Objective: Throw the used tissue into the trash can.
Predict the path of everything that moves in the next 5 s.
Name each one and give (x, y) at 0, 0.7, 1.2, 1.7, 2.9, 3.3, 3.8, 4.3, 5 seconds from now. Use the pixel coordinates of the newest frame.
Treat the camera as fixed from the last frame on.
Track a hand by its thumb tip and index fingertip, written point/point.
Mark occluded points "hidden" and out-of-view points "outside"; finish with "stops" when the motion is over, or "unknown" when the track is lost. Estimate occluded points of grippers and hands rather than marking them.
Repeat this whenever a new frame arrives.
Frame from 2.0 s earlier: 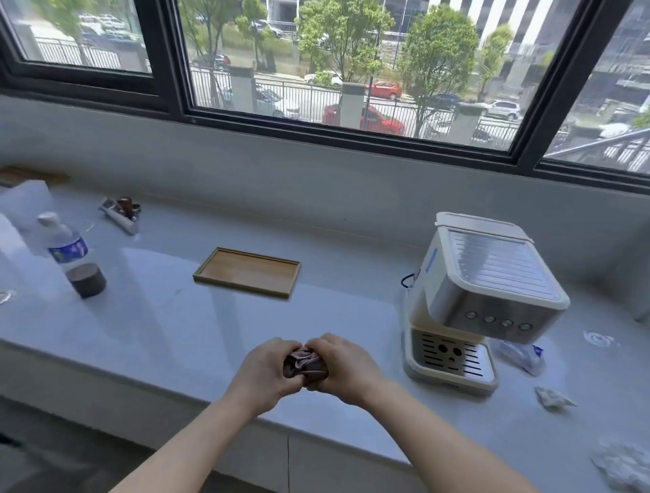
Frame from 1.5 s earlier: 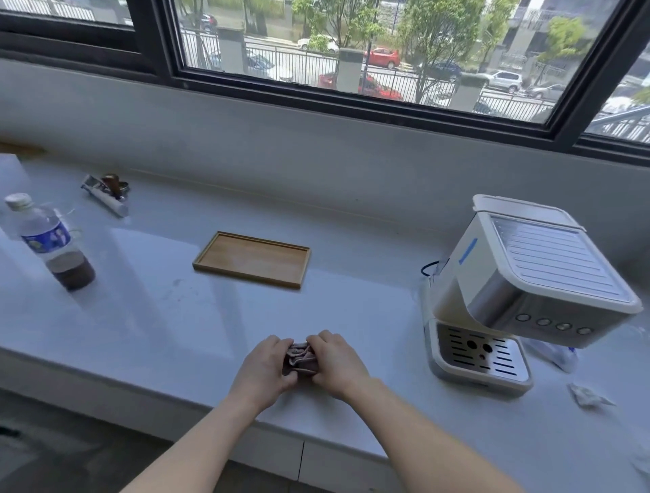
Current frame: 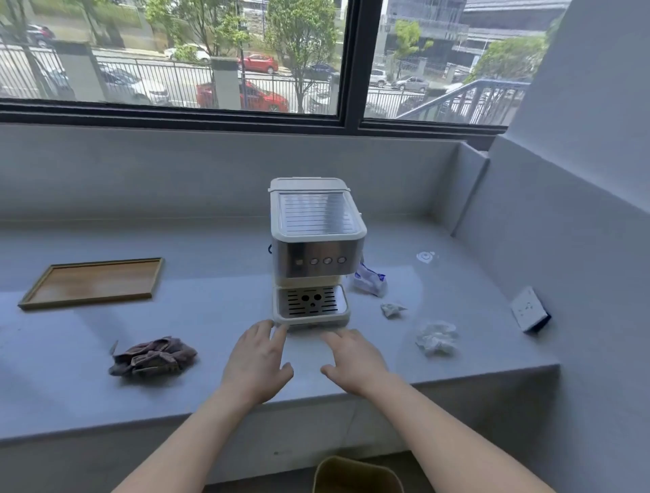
small crumpled tissue: (392, 310) (392, 310) (392, 310) (395, 317) (365, 437) outside outside outside outside
large crumpled white tissue: (437, 338) (437, 338) (437, 338) (422, 342) (395, 430) (382, 482) outside outside outside
left hand: (288, 360)/(284, 323) (382, 351)/(380, 326) (396, 319)/(397, 302) (389, 314)/(389, 314) (384, 436)/(387, 428) outside/(364, 492) outside/(357, 487) outside/(348, 480) (360, 489)/(353, 467)
right hand: (324, 363)/(327, 337) (428, 357)/(429, 340) (435, 335)/(438, 318) (439, 333)/(434, 327) (423, 413)/(414, 408) (401, 461)/(397, 461) (383, 480)/(382, 474) (385, 491)/(381, 480) (399, 473)/(391, 457)

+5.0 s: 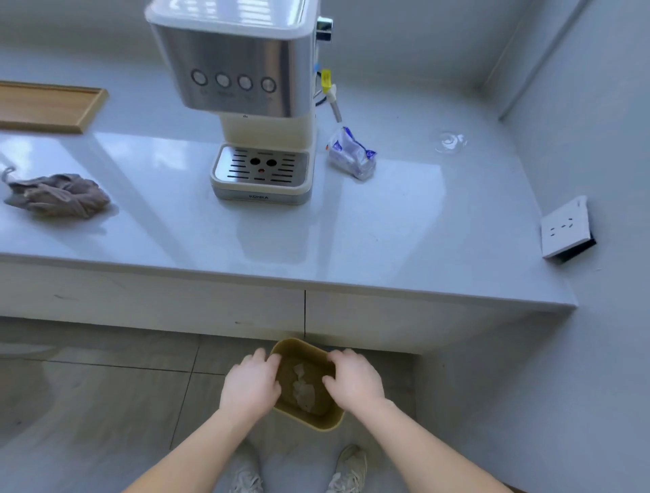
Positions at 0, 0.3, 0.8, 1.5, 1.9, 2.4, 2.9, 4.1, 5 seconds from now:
blue and white plastic wrapper: (351, 155) (351, 155) (351, 155) (351, 155) (351, 155) (353, 169) (350, 177) (259, 288) (257, 370)
clear plastic lid: (450, 142) (450, 142) (450, 142) (450, 142) (450, 142) (432, 149) (417, 167) (346, 282) (318, 370)
left hand: (278, 374)/(280, 353) (277, 346)/(279, 326) (309, 256)/(308, 240) (354, 170)/(352, 159) (380, 157)/(372, 137) (374, 167)/(372, 161) (373, 180)/(372, 168) (279, 341)/(283, 312) (265, 401)/(268, 378)
right hand: (323, 370)/(324, 353) (337, 341)/(337, 321) (384, 253)/(381, 232) (436, 175)/(434, 163) (444, 146)/(449, 134) (431, 151)/(438, 139) (413, 171)/(422, 151) (338, 300)/(348, 260) (304, 386)/(315, 356)

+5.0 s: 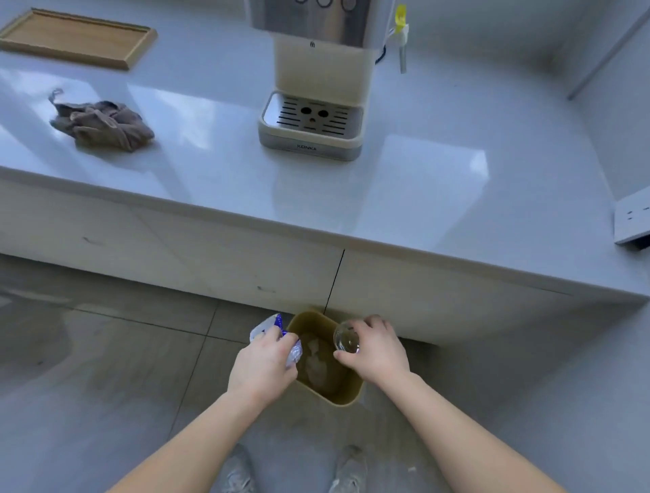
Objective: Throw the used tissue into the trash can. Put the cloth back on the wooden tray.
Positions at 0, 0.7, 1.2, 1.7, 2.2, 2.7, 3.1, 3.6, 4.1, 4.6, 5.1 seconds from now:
blue and white plastic wrapper: (276, 336) (295, 353) (305, 350) (305, 350) (305, 350) (305, 350) (305, 350) hidden hidden hidden hidden
clear plastic lid: (347, 337) (339, 360) (335, 359) (332, 358) (332, 358) hidden hidden hidden hidden hidden hidden
left hand: (293, 360)/(296, 338) (304, 371)/(312, 353) (302, 370)/(308, 349) (297, 363)/(300, 342) (277, 355)/(276, 331) (226, 335)/(225, 301) (117, 278)/(102, 233) outside outside (37, 115)/(36, 69) (65, 130)/(94, 101)
right hand: (334, 350)/(346, 323) (329, 373)/(339, 342) (332, 365)/(342, 342) (330, 360)/(338, 336) (327, 362)/(335, 334) (307, 345)/(313, 306) (234, 273)/(238, 225) (118, 171)/(135, 122) (103, 112)/(113, 69) (100, 124)/(109, 87) (106, 146)/(113, 100)

